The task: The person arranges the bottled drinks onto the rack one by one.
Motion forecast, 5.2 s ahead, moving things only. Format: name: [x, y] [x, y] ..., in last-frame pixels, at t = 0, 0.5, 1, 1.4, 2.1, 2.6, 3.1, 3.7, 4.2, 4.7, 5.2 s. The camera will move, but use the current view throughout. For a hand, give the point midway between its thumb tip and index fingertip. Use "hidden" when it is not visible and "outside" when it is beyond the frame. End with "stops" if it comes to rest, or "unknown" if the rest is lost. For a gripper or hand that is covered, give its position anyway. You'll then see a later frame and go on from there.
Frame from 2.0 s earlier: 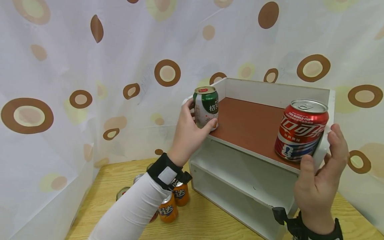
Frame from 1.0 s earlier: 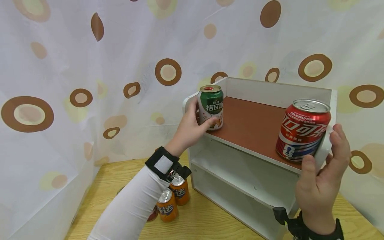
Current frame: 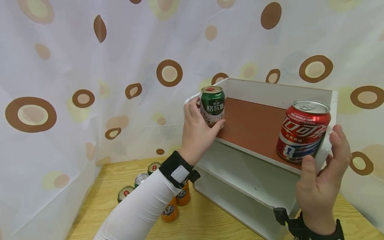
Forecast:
green and white kvass can: [212, 109] [214, 108] [219, 109] [219, 110] [220, 109] [223, 110] [232, 112] [244, 116] [253, 117] [262, 119] [267, 120]
left hand: [216, 109] [216, 112] [217, 113] [217, 114] [219, 115] [223, 116] [231, 119] [242, 123] [251, 126] [259, 128] [264, 129]

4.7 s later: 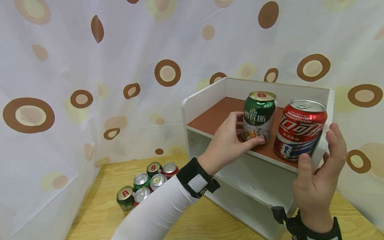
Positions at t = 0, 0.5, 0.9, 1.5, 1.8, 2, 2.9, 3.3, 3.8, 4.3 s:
left hand: [256, 127] [262, 128] [262, 128] [243, 122] [226, 127] [213, 131] [161, 166] [150, 181] [152, 189] [154, 192]

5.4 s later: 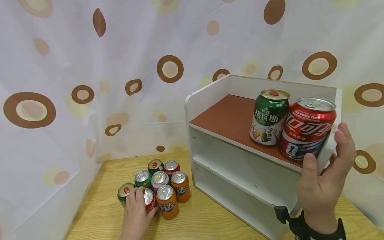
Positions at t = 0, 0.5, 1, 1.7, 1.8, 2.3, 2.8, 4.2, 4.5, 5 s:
red Coca-Cola can: [148, 202] [147, 203] [148, 205] [141, 201] [141, 200] [141, 185] [154, 166] [173, 133] [182, 127] [191, 121]
left hand: [157, 195] [157, 197] [157, 198] [148, 191] [148, 189] [149, 172] [160, 155] [177, 123] [186, 116] [195, 111]

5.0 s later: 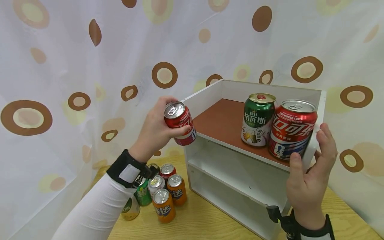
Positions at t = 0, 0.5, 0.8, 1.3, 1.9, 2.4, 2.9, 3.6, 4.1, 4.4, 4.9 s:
red Coca-Cola can: [181, 124] [185, 122] [186, 121] [188, 117] [192, 114] [194, 113] [198, 111] [201, 110] stops
left hand: [188, 115] [193, 112] [193, 110] [194, 106] [198, 104] [200, 104] [203, 102] [207, 101] [206, 109] stops

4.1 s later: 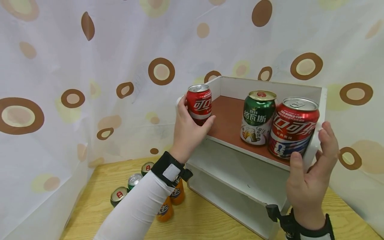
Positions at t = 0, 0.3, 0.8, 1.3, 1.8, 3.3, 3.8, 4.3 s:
red Coca-Cola can: [199, 107] [199, 107] [201, 106] [203, 106] [202, 106] [209, 106] stops
left hand: [205, 107] [204, 108] [205, 107] [205, 106] [207, 108] [209, 108] [207, 112] [209, 113]

